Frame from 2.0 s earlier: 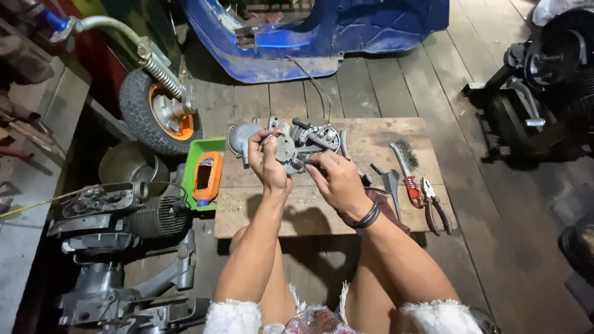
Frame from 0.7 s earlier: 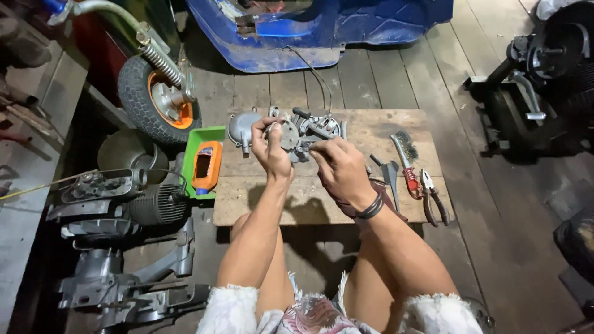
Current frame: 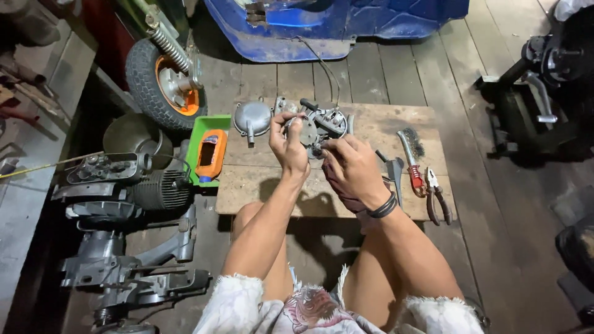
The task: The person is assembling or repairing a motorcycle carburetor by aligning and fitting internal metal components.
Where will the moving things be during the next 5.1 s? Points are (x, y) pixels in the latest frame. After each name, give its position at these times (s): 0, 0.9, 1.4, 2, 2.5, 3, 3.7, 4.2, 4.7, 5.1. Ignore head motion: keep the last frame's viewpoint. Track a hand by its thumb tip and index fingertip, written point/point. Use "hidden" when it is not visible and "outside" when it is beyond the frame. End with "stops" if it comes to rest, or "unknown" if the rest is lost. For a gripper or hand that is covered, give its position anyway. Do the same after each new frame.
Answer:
grey metal carburetor part with round plate: (307, 135) (298, 131) (293, 131) (291, 132) (290, 135) (293, 134) (289, 133) (285, 138) (287, 146) (290, 146)
small metal pin: (322, 148) (332, 141) (329, 148) (323, 149) (317, 149) (318, 147) (325, 151) (331, 145) (339, 140) (340, 139)
left hand: (299, 116)/(293, 114) (286, 115)/(279, 111) (277, 118)/(271, 113) (272, 120)/(267, 114) (271, 122)/(267, 116) (275, 120)/(271, 114) (271, 123)/(266, 115) (261, 123)/(262, 115) (262, 130)/(266, 118) (265, 129)/(265, 119)
right hand: (324, 153)/(325, 146) (340, 144)/(338, 141) (332, 152)/(331, 147) (327, 154)/(325, 147) (321, 153)/(318, 146) (323, 149)/(320, 144) (330, 154)/(328, 149) (336, 148)/(335, 144) (343, 145)/(346, 139) (346, 143)/(347, 137)

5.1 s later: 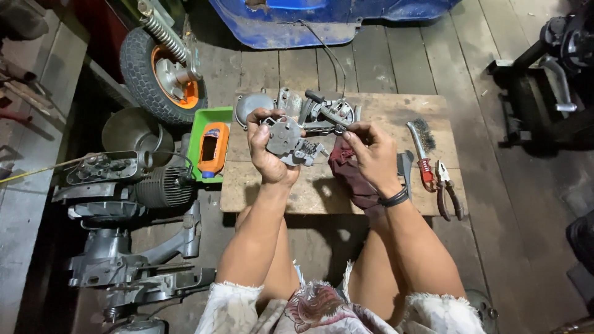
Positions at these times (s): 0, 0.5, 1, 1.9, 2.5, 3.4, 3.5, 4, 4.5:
grey metal carburetor part with round plate: (288, 140) (293, 140) (311, 139) (327, 139) (322, 142) (318, 143) (318, 143) stops
small metal pin: (341, 131) (342, 137) (341, 129) (355, 130) (344, 138) (339, 139) (340, 136) stops
left hand: (261, 124)/(262, 112) (270, 127)/(268, 116) (282, 131)/(291, 113) (312, 128)/(320, 112) (315, 136)/(314, 121) (312, 137)/(309, 124) (313, 136)/(310, 124) (313, 133)/(310, 122) (314, 131)/(310, 119)
right hand: (346, 135)/(348, 129) (347, 140)/(348, 133) (348, 131)/(347, 130) (360, 133)/(362, 130) (347, 142)/(347, 139) (341, 144)/(342, 141) (346, 140)/(346, 136) (342, 138)/(341, 136) (343, 136)/(345, 132)

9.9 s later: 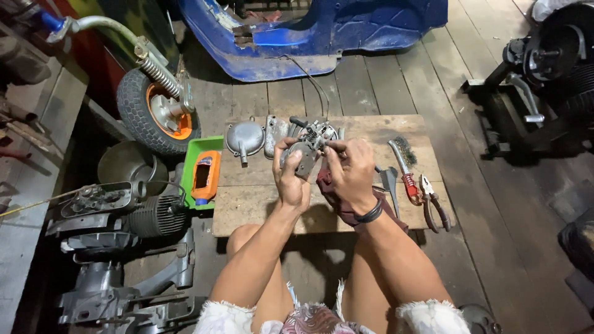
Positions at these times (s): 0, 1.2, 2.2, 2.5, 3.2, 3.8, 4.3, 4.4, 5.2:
small metal pin: (325, 146) (315, 152) (312, 154) (312, 155) (317, 152) (314, 154) (321, 149) (326, 146) (331, 146)
right hand: (327, 149)/(328, 146) (316, 155)/(320, 153) (314, 156)/(316, 154) (312, 159)/(315, 155) (317, 154)/(321, 152) (315, 157)/(318, 153) (322, 151)/(325, 149) (327, 150)/(330, 146) (334, 149)/(333, 145)

